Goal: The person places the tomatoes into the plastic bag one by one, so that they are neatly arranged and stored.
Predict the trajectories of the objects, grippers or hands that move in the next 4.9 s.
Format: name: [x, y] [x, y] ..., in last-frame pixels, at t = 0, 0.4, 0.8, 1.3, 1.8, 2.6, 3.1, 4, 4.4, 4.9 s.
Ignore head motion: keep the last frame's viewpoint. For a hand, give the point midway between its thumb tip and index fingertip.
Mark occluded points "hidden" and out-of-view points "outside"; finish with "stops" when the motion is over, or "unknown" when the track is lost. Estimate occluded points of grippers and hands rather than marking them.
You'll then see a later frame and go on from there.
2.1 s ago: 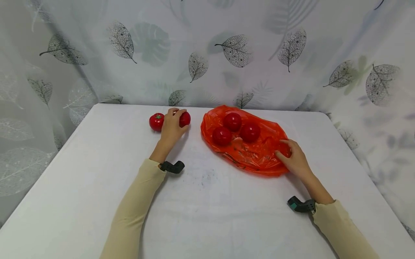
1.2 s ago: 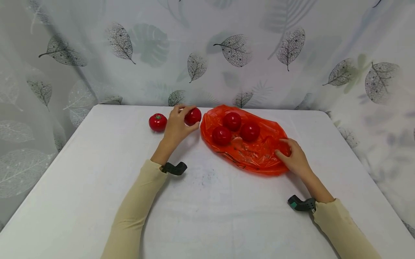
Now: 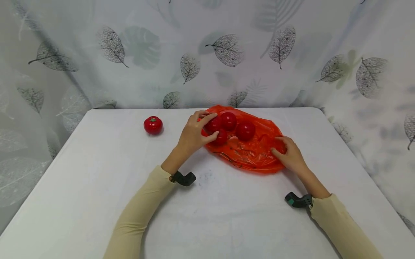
red tomato: [212, 124] [223, 125] [233, 132] [239, 140] [240, 146] stops
left hand: [218, 124] [227, 126] [239, 133] [246, 141] [246, 147] [246, 149] [245, 149] [226, 141] [206, 134] [182, 123]

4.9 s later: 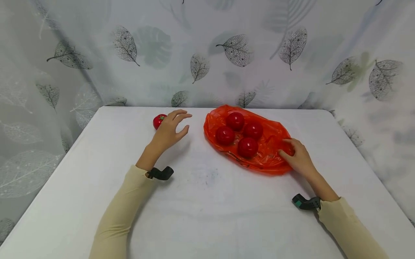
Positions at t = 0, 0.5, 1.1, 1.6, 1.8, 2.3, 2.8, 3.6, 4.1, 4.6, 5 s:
red tomato: [161, 122] [161, 122] [163, 123] [163, 124] [165, 124] [170, 121] [179, 118] [215, 124] [235, 131] [253, 138] [264, 141]
left hand: [191, 122] [175, 119] [168, 123] [167, 123] [169, 123] [175, 122] [184, 120] [219, 127] [238, 134] [257, 141] [267, 145]

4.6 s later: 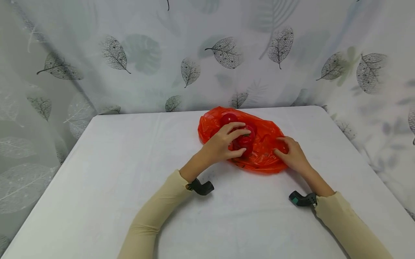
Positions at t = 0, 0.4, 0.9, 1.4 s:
red tomato: [243, 139] [255, 141] [261, 142] [263, 144]
left hand: [249, 141] [259, 145] [266, 145] [270, 146]

